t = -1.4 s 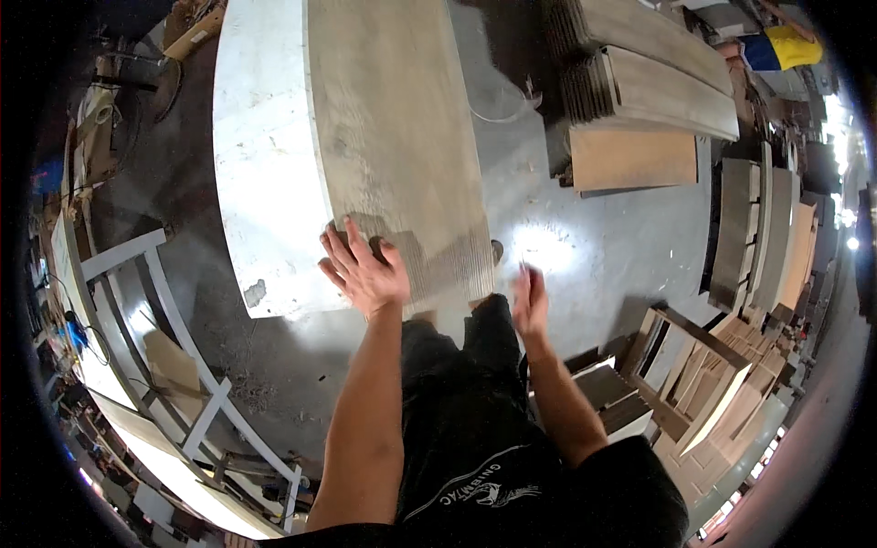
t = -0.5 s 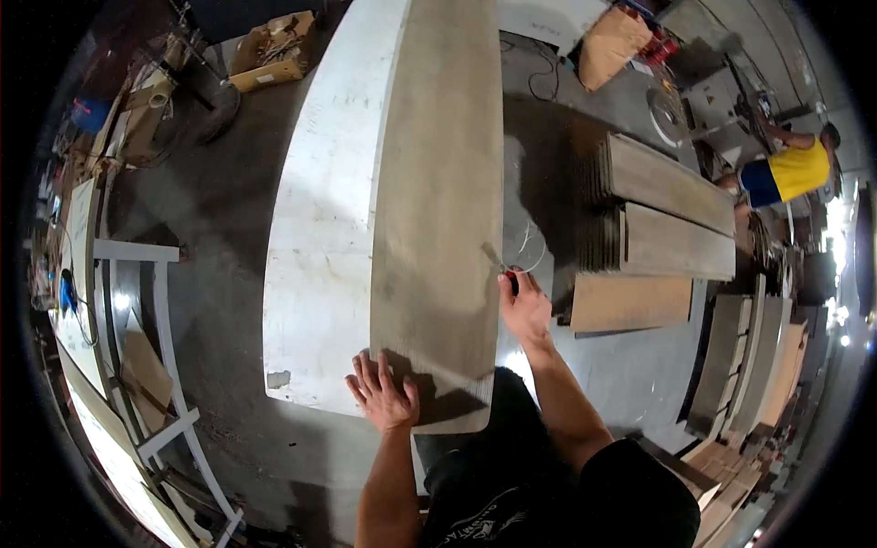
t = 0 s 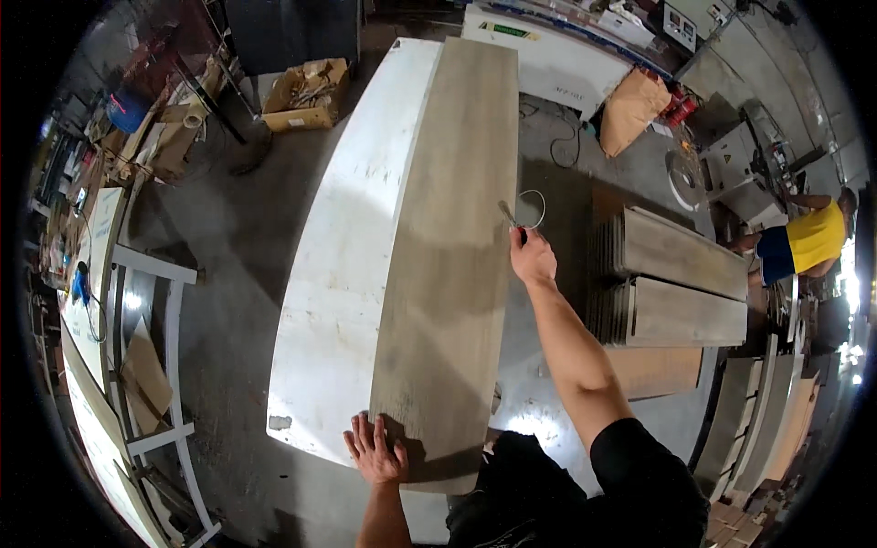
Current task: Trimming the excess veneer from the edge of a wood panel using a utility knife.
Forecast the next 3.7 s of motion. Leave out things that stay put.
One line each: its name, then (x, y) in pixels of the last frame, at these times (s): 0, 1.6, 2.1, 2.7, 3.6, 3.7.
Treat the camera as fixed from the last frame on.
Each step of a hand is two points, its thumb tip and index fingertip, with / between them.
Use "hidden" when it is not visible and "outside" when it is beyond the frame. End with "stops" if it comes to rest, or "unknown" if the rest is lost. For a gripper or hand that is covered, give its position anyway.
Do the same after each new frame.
red utility knife: (519, 232) (557, 117) (567, 138) (536, 78) (557, 137) (554, 143)
left hand: (397, 440)/(377, 415) (412, 285)/(390, 289) (442, 144)/(414, 142) (456, 154)/(424, 142) (441, 137)/(435, 139) (438, 139)/(432, 141)
right hand: (516, 226)/(523, 226) (546, 109)/(545, 116) (561, 130)/(560, 135) (527, 75)/(531, 74) (553, 132)/(545, 137) (554, 136)/(545, 140)

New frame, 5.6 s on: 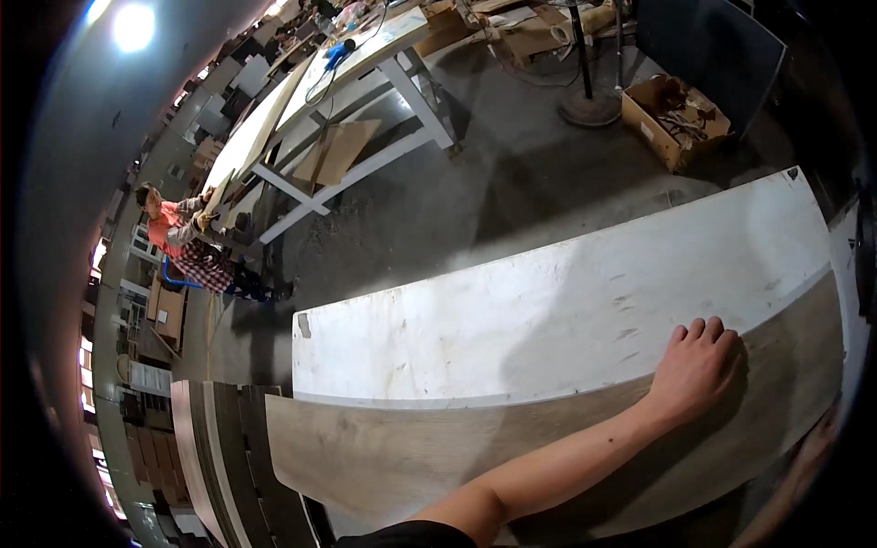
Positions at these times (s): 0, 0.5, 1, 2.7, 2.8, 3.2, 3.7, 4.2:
red utility knife: hidden (675, 523) (646, 526) (386, 543) (395, 547) (424, 547) (339, 523) (342, 510)
left hand: (722, 363)/(723, 332) (726, 360)/(723, 339) (549, 447)/(579, 412) (336, 460)/(345, 434) (337, 461)/(346, 435) unknown

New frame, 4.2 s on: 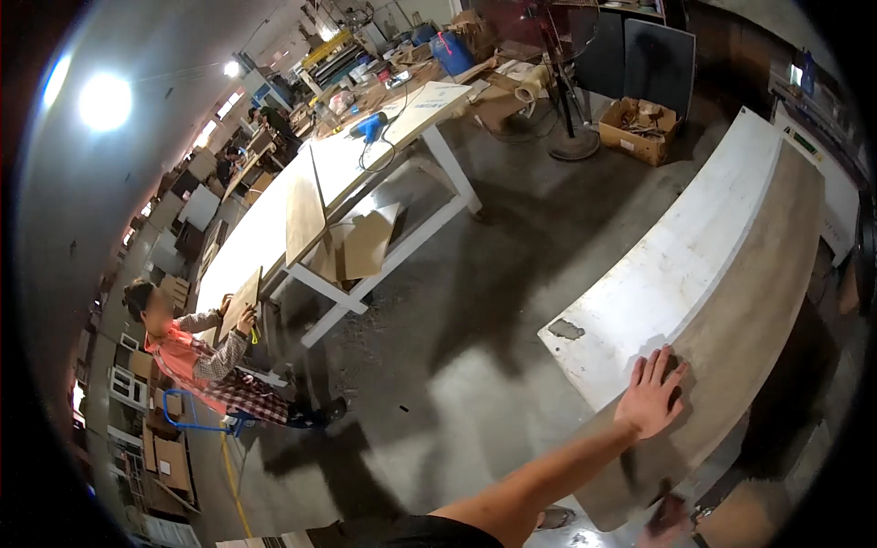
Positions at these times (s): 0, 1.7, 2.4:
red utility knife: (666, 495) outside (545, 545)
left hand: (683, 398)/(688, 360) (659, 380)/(669, 353) (683, 395)/(698, 368)
right hand: (671, 506)/(678, 497) (541, 537)/(547, 525) (542, 516)/(557, 501)

